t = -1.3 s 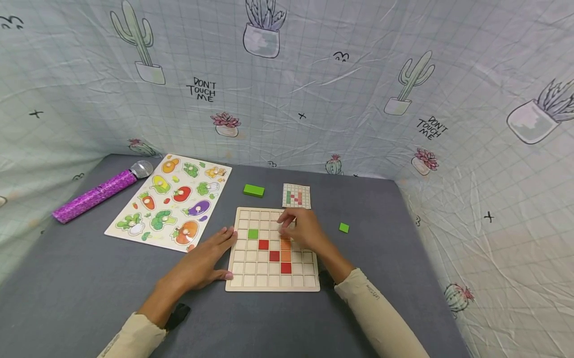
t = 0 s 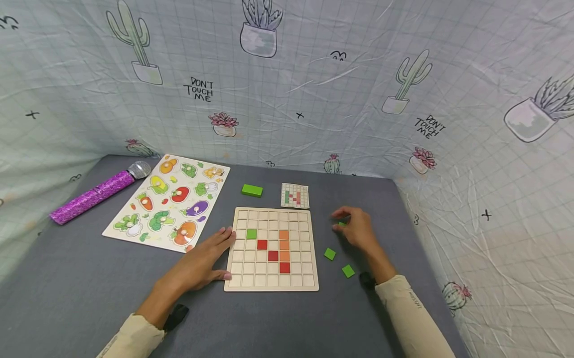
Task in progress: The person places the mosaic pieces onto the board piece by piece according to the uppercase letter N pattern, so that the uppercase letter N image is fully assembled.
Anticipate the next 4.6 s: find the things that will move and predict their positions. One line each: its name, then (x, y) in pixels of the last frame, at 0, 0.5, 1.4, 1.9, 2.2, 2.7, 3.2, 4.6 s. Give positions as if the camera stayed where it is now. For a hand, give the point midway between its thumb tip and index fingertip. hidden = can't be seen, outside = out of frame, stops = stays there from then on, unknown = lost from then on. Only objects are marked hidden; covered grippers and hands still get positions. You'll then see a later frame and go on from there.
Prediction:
small green square tile: (343, 225) (343, 226) (335, 231) (318, 233) (305, 237) (278, 240) (260, 242) (251, 244)
right hand: (332, 222) (337, 225) (331, 232) (316, 232) (304, 234) (279, 238) (260, 242) (261, 242)

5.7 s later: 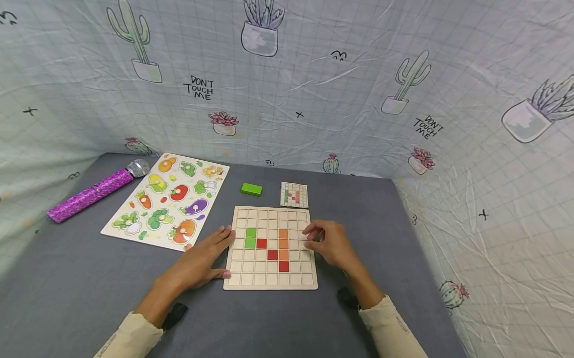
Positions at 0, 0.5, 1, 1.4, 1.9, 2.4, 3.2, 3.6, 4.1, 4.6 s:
small green square tile: (329, 254) (329, 254) (328, 252) (328, 252) (322, 249) (301, 247) (263, 254) (252, 253) stops
right hand: (303, 240) (323, 246) (327, 252) (324, 254) (319, 251) (300, 248) (264, 253) (253, 252) stops

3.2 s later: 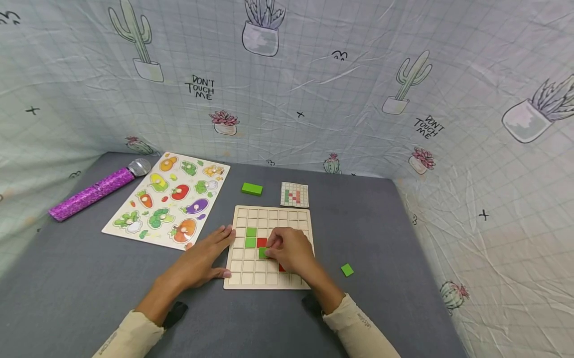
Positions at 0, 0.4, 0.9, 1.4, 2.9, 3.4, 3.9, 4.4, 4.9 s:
small green square tile: (264, 254) (252, 252) stops
right hand: (264, 252) (253, 251) (250, 251) (250, 254) (269, 254) (303, 259) (333, 266) (345, 269) (337, 273)

